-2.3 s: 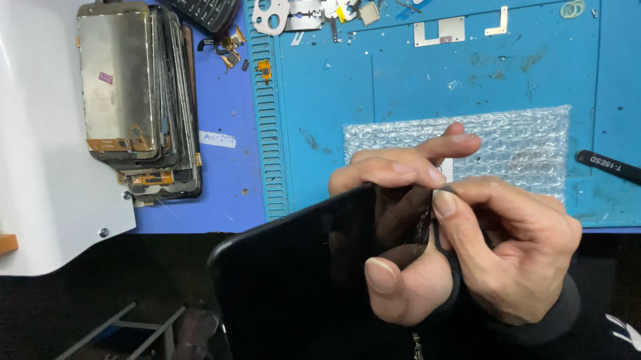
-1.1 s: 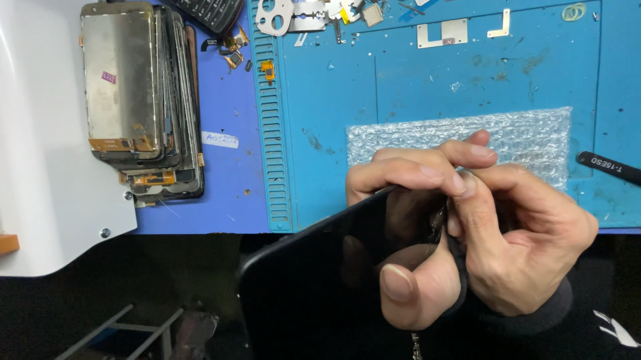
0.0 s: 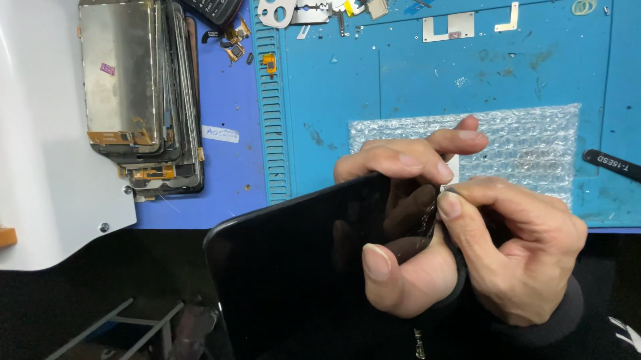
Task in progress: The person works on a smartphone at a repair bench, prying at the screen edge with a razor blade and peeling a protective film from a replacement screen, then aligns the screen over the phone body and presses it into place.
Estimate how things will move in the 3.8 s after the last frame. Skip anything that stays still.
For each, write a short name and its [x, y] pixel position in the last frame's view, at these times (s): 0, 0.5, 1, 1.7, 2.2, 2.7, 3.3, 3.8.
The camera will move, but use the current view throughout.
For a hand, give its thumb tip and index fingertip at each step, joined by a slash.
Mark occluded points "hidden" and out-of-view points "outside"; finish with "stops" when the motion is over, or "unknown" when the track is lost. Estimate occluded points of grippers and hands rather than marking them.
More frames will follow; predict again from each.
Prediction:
cracked black phone screen assembly: [320, 262] [325, 268] [335, 274] [324, 267] [333, 267] [329, 217] [339, 208] [364, 167]
thin dark translucent plastic strip: [449, 189] [457, 181] [465, 172] hidden hidden [504, 207] [516, 183] [532, 226]
left hand: [370, 245]/[400, 158] [365, 254]/[402, 166] [382, 255]/[417, 165] [371, 244]/[402, 161] [381, 245]/[412, 161] [385, 230]/[405, 159] [445, 172]/[411, 128] [466, 163]/[450, 106]
right hand: [448, 195]/[445, 197] [454, 189]/[448, 194] [468, 176]/[459, 182] [452, 192]/[449, 197] [458, 183]/[455, 189] [584, 161]/[513, 140] [495, 198]/[530, 121] unknown

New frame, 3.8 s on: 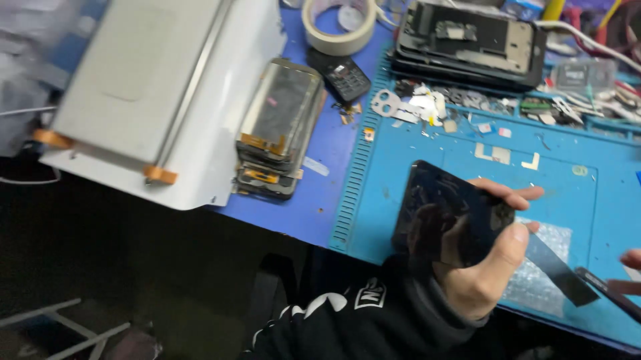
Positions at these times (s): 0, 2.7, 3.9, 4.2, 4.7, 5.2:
cracked black phone screen assembly: [451, 220] [445, 210] [466, 203] [468, 206] stops
thin dark translucent plastic strip: [559, 269] [559, 272] [583, 275] [587, 282] stops
left hand: [520, 227]/[512, 196] [502, 217]/[512, 198] [504, 218]/[526, 207] [516, 224]/[528, 210] stops

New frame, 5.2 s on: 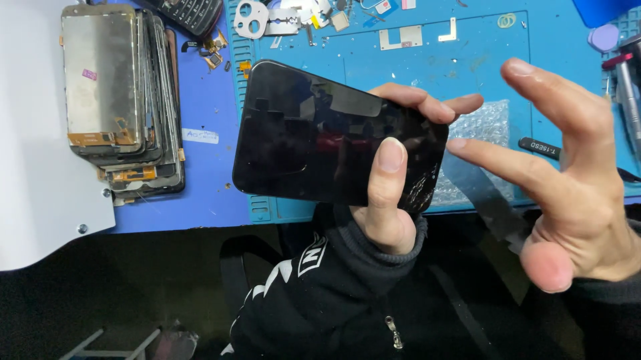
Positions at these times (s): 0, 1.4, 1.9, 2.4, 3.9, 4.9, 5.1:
cracked black phone screen assembly: [339, 141] [339, 143] [339, 147] [380, 185] [357, 181] stops
thin dark translucent plastic strip: [486, 195] [486, 200] [485, 194] [475, 199] [433, 178] [439, 179] [439, 182]
left hand: [393, 151]/[416, 123] [391, 151]/[416, 123] [396, 153]/[418, 125] [450, 188]/[436, 131] [375, 159]/[405, 125] [299, 253]/[414, 142] [297, 252]/[417, 138]
right hand: [541, 294]/[460, 154] [551, 274]/[463, 150] [589, 126]/[564, 95] [470, 163]/[458, 160] [435, 180]/[429, 187] [444, 165]/[437, 175] [447, 163]/[438, 174]

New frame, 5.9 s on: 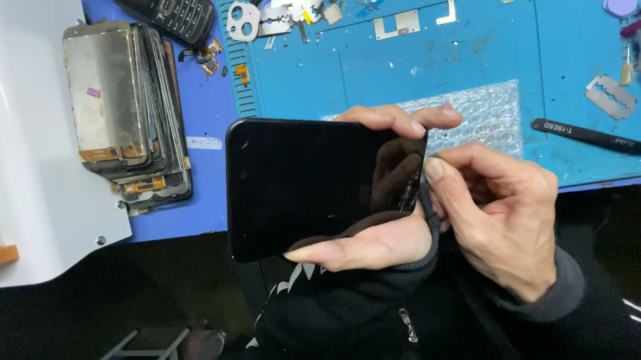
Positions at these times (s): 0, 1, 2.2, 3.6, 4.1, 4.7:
cracked black phone screen assembly: [327, 184] [331, 187] [361, 182] [353, 218] [349, 223] [344, 281]
thin dark translucent plastic strip: [426, 177] [428, 171] [433, 185] [465, 201] [459, 206] [461, 214]
left hand: [287, 230]/[394, 128] [286, 266]/[385, 135] [377, 242]/[342, 84] [370, 159]/[410, 112] [374, 140]/[452, 127] [363, 103]/[387, 99]
right hand: [433, 163]/[429, 173] [436, 161]/[429, 172] [466, 175]/[482, 151] [470, 228]/[475, 216] [465, 225]/[466, 213] [477, 223]/[472, 212]

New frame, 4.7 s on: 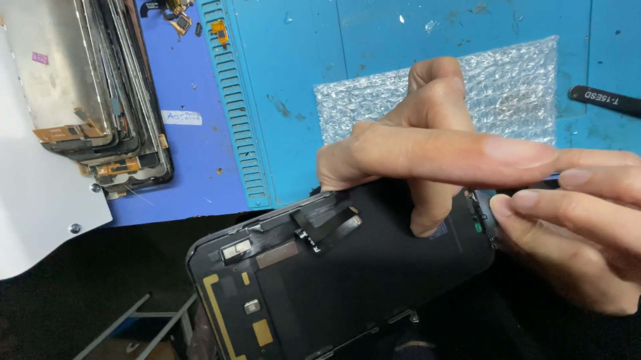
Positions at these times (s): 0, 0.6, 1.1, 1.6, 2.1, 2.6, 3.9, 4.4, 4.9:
cracked black phone screen assembly: [344, 270] [353, 270] [354, 266] [355, 263] [356, 263] [380, 200] [359, 238] [322, 282] [350, 264]
thin dark translucent plastic strip: [486, 206] [495, 214] [495, 184] [491, 195] [492, 196] hidden hidden [457, 195] [463, 164]
left hand: [368, 60]/[399, 55] [392, 106]/[475, 107] [385, 167]/[468, 191] [389, 210]/[454, 223] [387, 214]/[442, 210] [287, 196]/[455, 135] [477, 212]/outside [371, 217]/[388, 205] [400, 207]/[416, 192]
right hand: [503, 216]/[501, 207] [497, 226]/[506, 205] [492, 233]/[502, 218] [494, 240]/[495, 228] [494, 244]/[497, 225] [496, 157]/[556, 156] [498, 172]/[519, 137] [454, 229]/[480, 217] [451, 253]/[492, 203]

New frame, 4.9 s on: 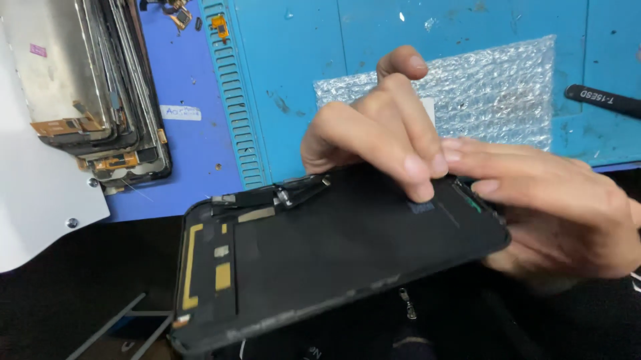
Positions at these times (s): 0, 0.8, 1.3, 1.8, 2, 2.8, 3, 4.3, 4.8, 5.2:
cracked black phone screen assembly: [339, 247] [320, 94] [311, 105] [311, 114] [310, 118] [314, 131] [318, 131] [325, 125] [329, 136] [333, 137]
thin dark translucent plastic strip: [449, 150] [456, 104] [444, 114] [441, 129] [440, 129] [440, 133] [445, 132] [447, 132] [453, 124] [452, 127]
left hand: [384, 182]/[401, 170] [224, 184]/[347, 23] [237, 185]/[333, 34] [250, 196]/[340, 44] [242, 199]/[335, 42] [241, 212]/[356, 63] [244, 211]/[364, 67] [248, 214]/[365, 54] [255, 219]/[381, 65] [258, 220]/[374, 67]
right hand: [438, 238]/[477, 186] [469, 98]/[459, 94] [450, 96]/[442, 109] [444, 104]/[442, 109] [444, 107]/[443, 111] [451, 110]/[445, 119] [454, 102]/[449, 117] [455, 103]/[454, 114] [464, 91]/[460, 107] [463, 97]/[459, 110]

